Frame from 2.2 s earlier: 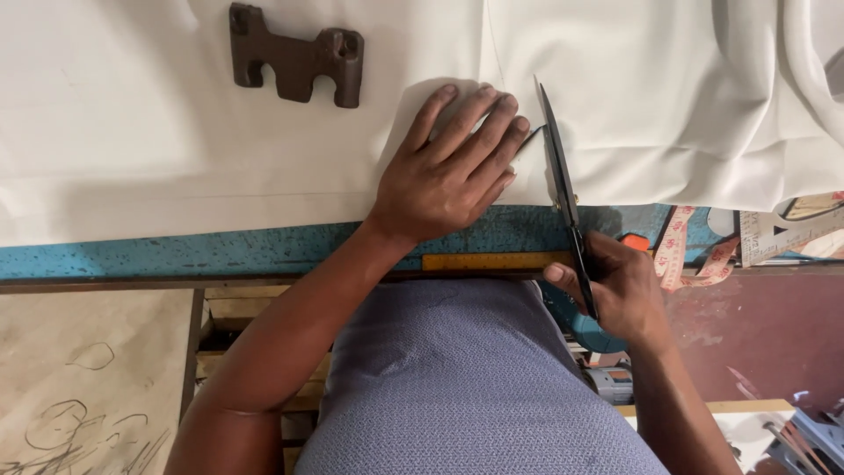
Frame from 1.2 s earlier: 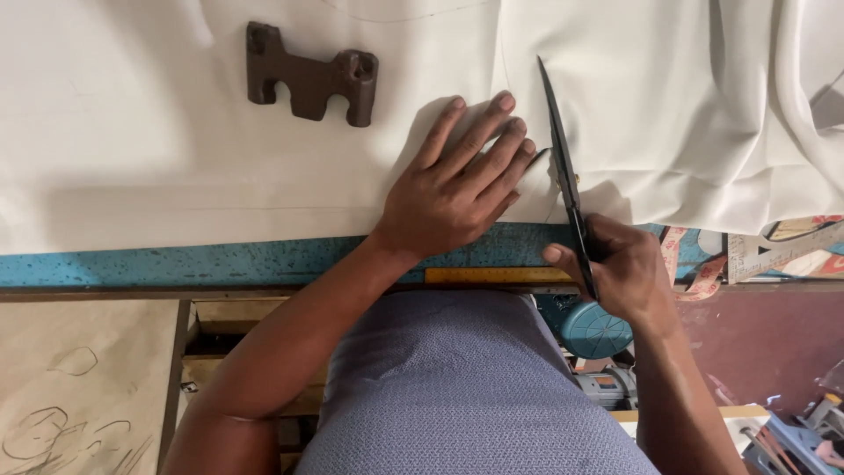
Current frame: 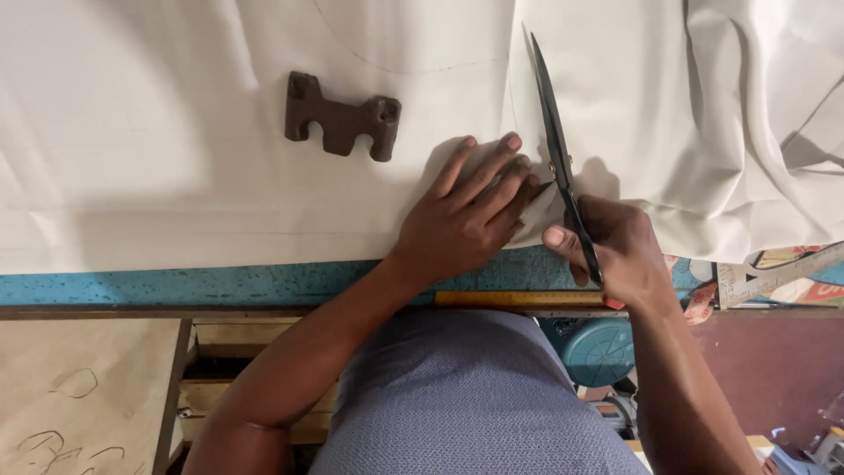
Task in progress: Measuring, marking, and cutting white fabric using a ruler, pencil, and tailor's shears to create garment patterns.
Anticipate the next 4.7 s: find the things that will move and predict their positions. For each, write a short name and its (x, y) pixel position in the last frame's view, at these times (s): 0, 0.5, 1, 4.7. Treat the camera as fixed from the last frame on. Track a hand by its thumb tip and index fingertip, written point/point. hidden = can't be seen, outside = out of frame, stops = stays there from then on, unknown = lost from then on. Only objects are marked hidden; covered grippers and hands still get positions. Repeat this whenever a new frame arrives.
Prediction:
black tailor's shears: (561, 164) (556, 138) (557, 139) hidden
left hand: (531, 210)/(534, 176) (530, 220)/(538, 178) (529, 223)/(536, 175) (535, 131)/(533, 110)
right hand: (544, 233)/(567, 250) (525, 202)/(556, 225) (530, 203)/(560, 231) unknown

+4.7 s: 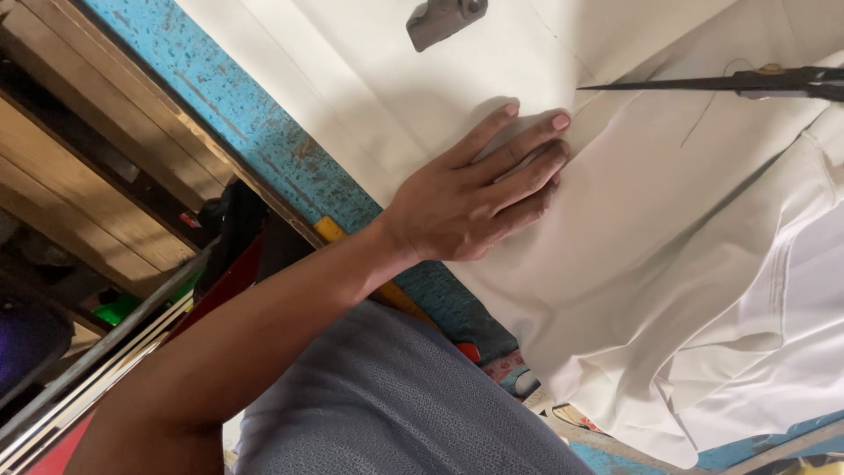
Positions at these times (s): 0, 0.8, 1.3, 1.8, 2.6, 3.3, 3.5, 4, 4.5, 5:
black tailor's shears: hidden hidden (704, 171) (690, 172) (662, 150) (610, 140) (592, 142) (561, 146) (517, 161) (504, 153)
left hand: (549, 190)/(566, 172) (553, 204)/(569, 183) (553, 213)/(560, 189) (550, 216)/(566, 192) (551, 218)/(558, 197) (535, 219)/(547, 199) (532, 248)/(548, 194) (422, 225)/(437, 204) outside outside

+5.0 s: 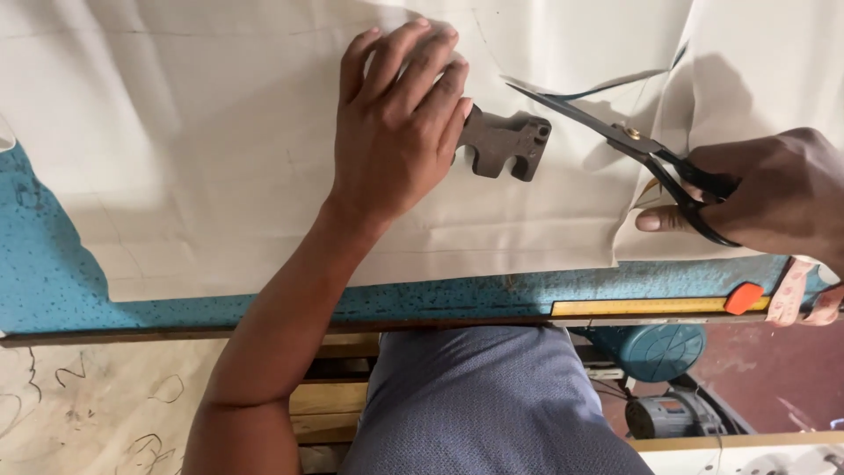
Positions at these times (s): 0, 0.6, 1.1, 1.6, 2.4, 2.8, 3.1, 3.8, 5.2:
black tailor's shears: (632, 140) (610, 145) (584, 146) (560, 144) (536, 125) (526, 114) (527, 113) (520, 106) (537, 150)
left hand: (464, 84)/(457, 68) (462, 84)/(457, 62) (471, 86)/(462, 62) (478, 84)/(474, 59) (483, 84)/(476, 67) (484, 82)/(481, 60) (484, 83)/(480, 60) (484, 82)/(478, 66) (478, 67)/(501, 0)
right hand: (644, 221)/(714, 216) (613, 224)/(668, 217) (577, 227)/(647, 233) (537, 227)/(606, 242) (499, 211)/(579, 236) (487, 200)/(548, 205) (487, 198)/(553, 216) (477, 190)/(543, 196) (496, 215)/(537, 281)

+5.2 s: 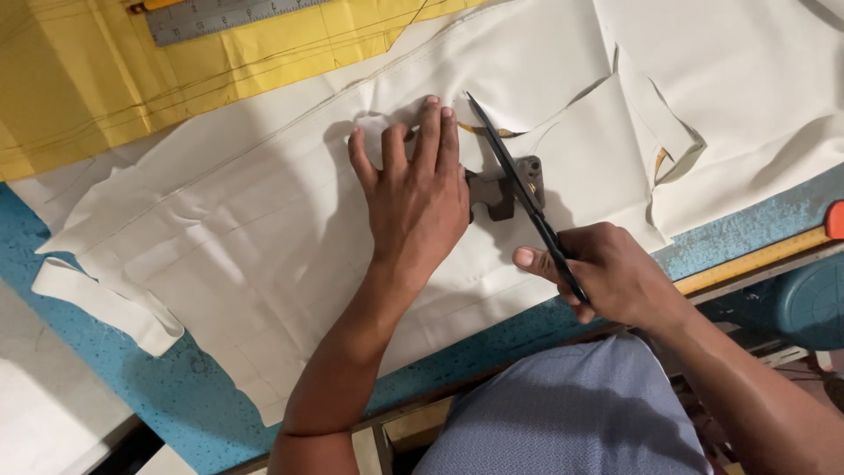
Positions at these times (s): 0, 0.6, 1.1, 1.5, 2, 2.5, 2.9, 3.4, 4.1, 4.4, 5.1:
black tailor's shears: (524, 193) (529, 189) (537, 181) (518, 177) (511, 161) (507, 151) (543, 129) (574, 35) (546, 8) (546, 11) (528, 22)
left hand: (452, 156)/(446, 110) (454, 160)/(451, 112) (449, 161)/(452, 122) (453, 168)/(446, 114) (451, 162)/(444, 112) (450, 164)/(444, 114) (447, 162)/(444, 114) (500, 157)/(461, 127) (521, 141)/(469, 119) (521, 138)/(467, 115) (519, 138)/(466, 112)
right hand: (515, 255)/(575, 295) (501, 250)/(566, 287) (520, 240)/(550, 265) (500, 229)/(548, 265) (512, 227)/(551, 258) (530, 220)/(548, 247) (559, 184)/(600, 204) (653, 59)/outside (625, 19)/outside (616, 22)/outside (596, 42)/outside

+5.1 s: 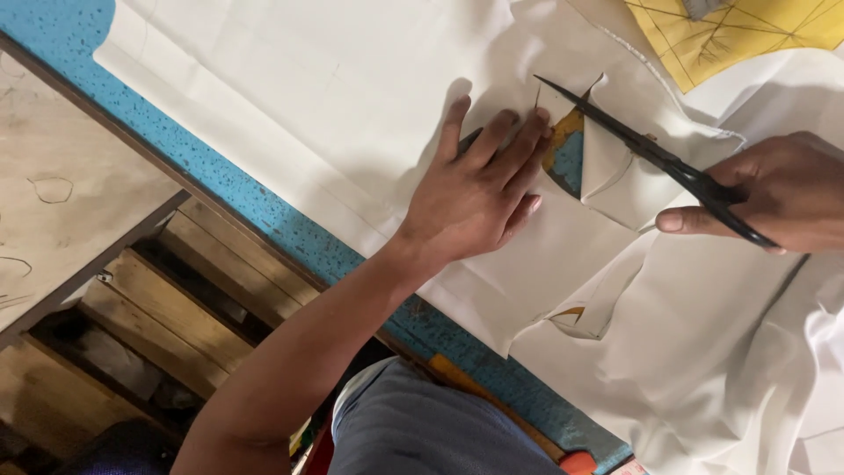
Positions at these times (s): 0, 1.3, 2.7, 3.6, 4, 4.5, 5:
black tailor's shears: (651, 152) (700, 174) (678, 116) (633, 82) (621, 73) (593, 54) (553, 28)
left hand: (543, 197)/(551, 131) (568, 196)/(566, 140) (584, 162)/(572, 84) (574, 161)/(562, 77) stops
right hand: (653, 223)/(758, 218) (709, 251)/(782, 262) (688, 189)/(792, 175) (641, 155)/(698, 161) (630, 145)/(670, 142) (598, 127)/(686, 121) (559, 102)/(610, 120)

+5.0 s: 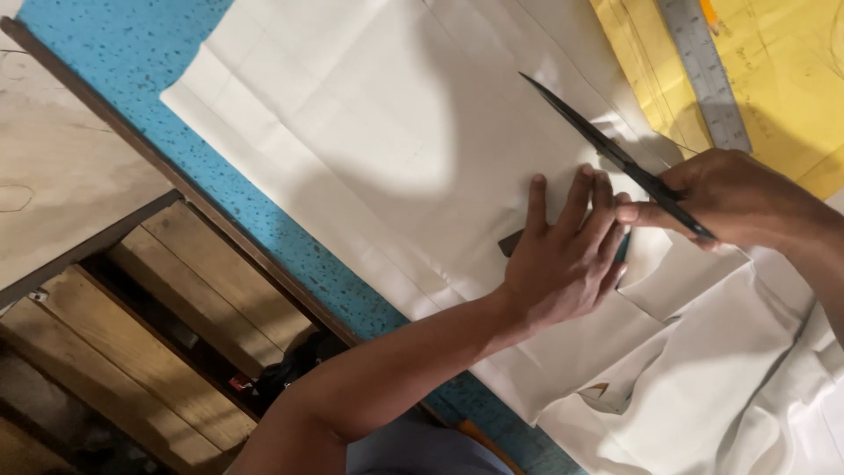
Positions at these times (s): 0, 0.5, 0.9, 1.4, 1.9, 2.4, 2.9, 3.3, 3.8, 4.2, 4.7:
black tailor's shears: (615, 154) (580, 124) (568, 116) (541, 97) (522, 67) (505, 39) outside outside outside outside outside
left hand: (625, 263)/(621, 200) (624, 276)/(618, 204) (617, 292)/(616, 196) outside outside outside outside outside outside outside outside
right hand: (615, 215)/(656, 237) (578, 184)/(646, 210) (567, 179)/(624, 212) (538, 161)/(609, 177) (518, 136)/(583, 155) (504, 107)/(565, 126) (481, 72)/(546, 85) (466, 53)/(532, 56) (432, 16)/(497, 17) outside outside/(470, 8)

